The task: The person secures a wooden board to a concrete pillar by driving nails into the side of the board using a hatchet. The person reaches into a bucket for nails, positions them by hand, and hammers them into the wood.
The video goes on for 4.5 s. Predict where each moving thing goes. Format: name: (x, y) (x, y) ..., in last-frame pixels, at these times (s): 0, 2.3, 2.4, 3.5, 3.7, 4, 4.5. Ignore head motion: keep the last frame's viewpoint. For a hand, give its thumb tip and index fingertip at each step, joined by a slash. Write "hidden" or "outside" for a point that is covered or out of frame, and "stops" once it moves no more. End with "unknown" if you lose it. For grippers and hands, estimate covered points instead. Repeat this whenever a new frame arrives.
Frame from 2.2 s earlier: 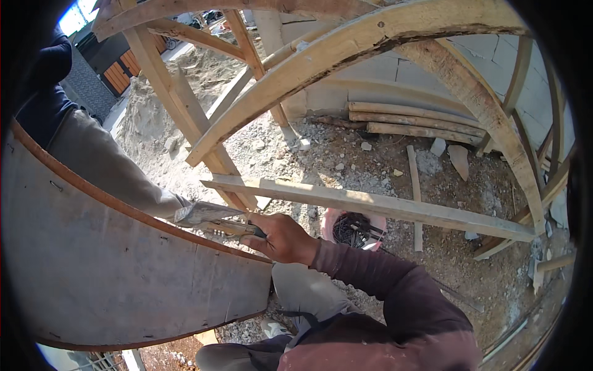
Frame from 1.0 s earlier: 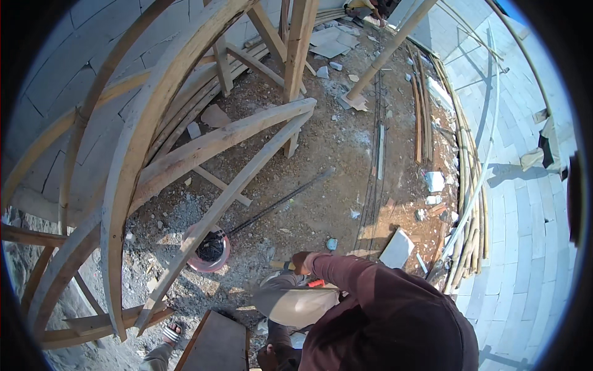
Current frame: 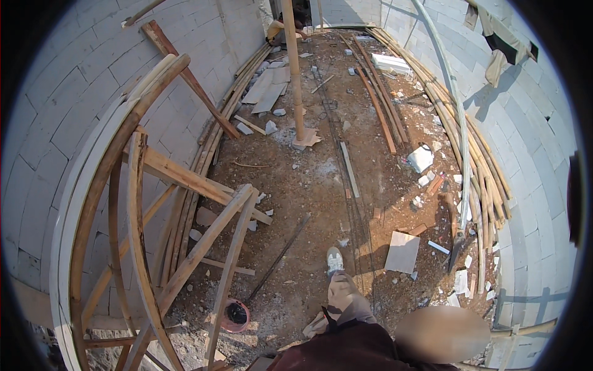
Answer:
left hand: (279, 334)/(281, 335) (251, 327)/(252, 328) (253, 322)/(256, 321) (270, 190)/(267, 192) (269, 204)/(272, 207) (272, 185)/(273, 189) (242, 125)/(240, 128)
right hand: (383, 336)/(388, 337) (333, 266)/(340, 268) (332, 268)/(340, 269) (323, 190)/(323, 194) (308, 158)/(314, 161) (282, 134)/(290, 134) (272, 114)/(280, 119)

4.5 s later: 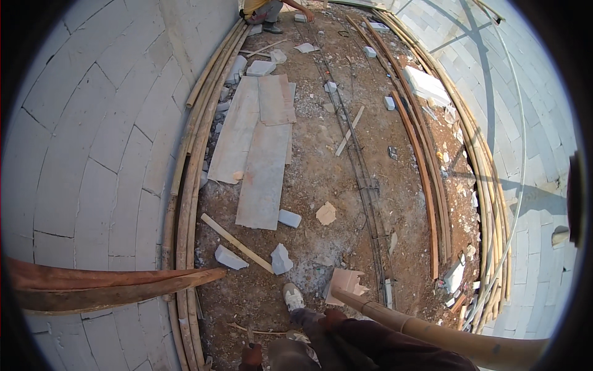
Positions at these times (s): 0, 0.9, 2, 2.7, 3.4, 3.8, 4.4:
hatchet with wooden handle and dark grip: hidden (280, 234) (295, 243) hidden hidden outside outside
long grey plywood sheet: (235, 130) (235, 130) (252, 135) (275, 172) (384, 296) outside outside
left hand: (260, 343)/(259, 348) (214, 186)/(208, 193) (260, 177)/(256, 164) (227, 88)/(244, 84) (399, 341)/(407, 338) outside unknown
right hand: (315, 320)/(324, 314) (275, 246)/(286, 255) (290, 266)/(297, 276) (289, 336)/(289, 343) (251, 341)/(246, 342) outside outside

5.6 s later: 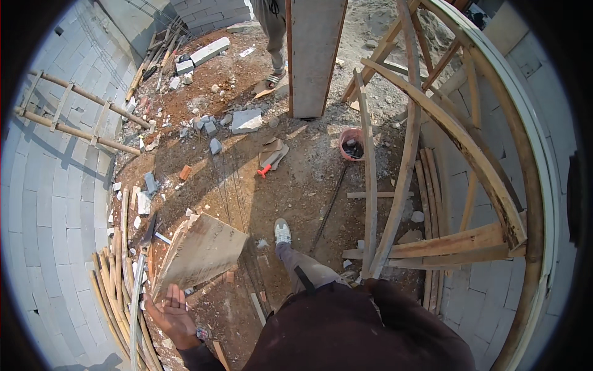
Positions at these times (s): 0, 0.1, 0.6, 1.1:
hatchet with wooden handle and dark grip: (350, 268) (346, 264) (306, 202) (336, 172)
long grey plywood sheet: (200, 252) (194, 242) (176, 172) (174, 157)
left hand: (143, 297)/(153, 289) (133, 278)/(146, 277) (124, 180)/(128, 184) (111, 143)/(114, 160)
right hand: (356, 290)/(364, 289) (345, 277)/(351, 273) (307, 220)/(317, 228) (330, 177)/(335, 190)

